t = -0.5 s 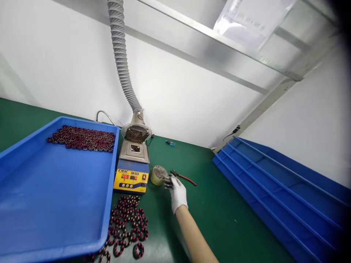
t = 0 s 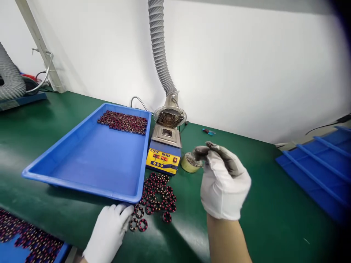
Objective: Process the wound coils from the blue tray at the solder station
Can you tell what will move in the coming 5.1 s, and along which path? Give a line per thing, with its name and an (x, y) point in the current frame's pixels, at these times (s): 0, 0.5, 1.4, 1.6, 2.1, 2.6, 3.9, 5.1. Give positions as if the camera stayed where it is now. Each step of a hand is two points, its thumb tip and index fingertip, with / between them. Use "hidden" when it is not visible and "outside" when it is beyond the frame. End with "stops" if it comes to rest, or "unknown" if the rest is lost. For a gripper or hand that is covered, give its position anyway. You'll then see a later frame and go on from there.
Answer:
right hand: (212, 153)/(212, 148) (189, 150)/(178, 143) (175, 142)/(169, 139) (175, 143)/(167, 138) (173, 143)/(164, 139) (179, 154)/(177, 148) (165, 144)/(169, 139) (177, 139)/(168, 137)

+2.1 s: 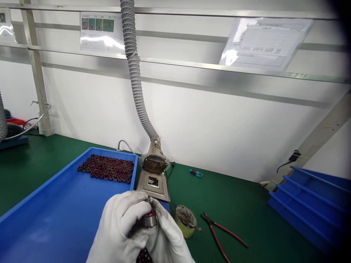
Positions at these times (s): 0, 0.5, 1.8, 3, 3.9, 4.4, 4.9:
red wound coil with steel rim: (149, 218) (150, 230) (147, 212) (147, 212) (146, 224) (146, 220) (145, 223)
left hand: (149, 224)/(149, 207) (152, 229)/(156, 214) (135, 213)/(143, 215) (127, 215)/(131, 199) (135, 223)/(142, 225) (132, 227)/(140, 230) (126, 204)/(126, 205)
right hand: (153, 211)/(145, 201) (155, 236)/(154, 223) (144, 213)/(149, 202) (155, 209)/(147, 202) (146, 203)/(146, 206) (150, 207)/(151, 207) (146, 228)/(148, 229)

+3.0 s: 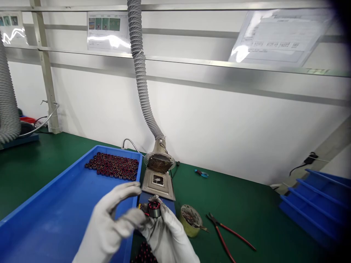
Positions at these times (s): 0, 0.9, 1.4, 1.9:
red wound coil with steel rim: (154, 209) (153, 220) (154, 216) (153, 219)
left hand: (135, 211)/(138, 196) (143, 219)/(150, 222) (141, 222)/(149, 226) (135, 200)/(135, 202)
right hand: (162, 206)/(154, 200) (152, 200)/(153, 203) (157, 205)/(158, 205) (153, 225)/(156, 225)

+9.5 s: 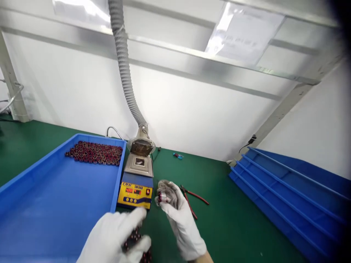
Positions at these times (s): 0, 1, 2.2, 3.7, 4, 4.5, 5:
red wound coil with steel rim: (162, 197) (141, 187) hidden (135, 188) (137, 187) (131, 192) (139, 190)
left hand: (144, 226)/(144, 201) (131, 192)/(137, 182) (136, 193)/(139, 188) (134, 199)/(138, 181) (132, 192)/(139, 180) (118, 182)/(121, 182) (139, 198)/(139, 183)
right hand: (159, 203)/(162, 188) (151, 182)/(146, 174) (138, 192)/(133, 183) (144, 185)/(139, 182) (145, 183)/(138, 183) (137, 187)/(132, 183) (143, 185)/(142, 186)

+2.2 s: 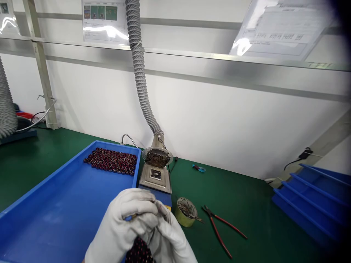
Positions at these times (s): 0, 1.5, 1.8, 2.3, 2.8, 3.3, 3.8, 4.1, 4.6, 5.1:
red wound coil with steel rim: hidden (154, 213) (155, 211) (149, 216) (159, 216) (155, 211) (161, 218) (156, 217) (149, 214) (147, 223)
left hand: (155, 221)/(158, 214) (152, 225)/(158, 204) (150, 217)/(158, 203) (134, 202)/(137, 204) (159, 227)/(158, 208) (148, 215)/(151, 203) (159, 228)/(159, 210) (154, 222)/(153, 215) (148, 224)/(149, 209) (138, 204)/(137, 211)
right hand: (157, 219)/(150, 204) (164, 210)/(158, 205) (165, 209)/(156, 206) (156, 211)/(149, 205) (163, 210)/(162, 210) (164, 208)/(153, 204) (159, 212)/(155, 209) (154, 207)/(154, 203) (157, 212)/(149, 203) (151, 211)/(151, 206)

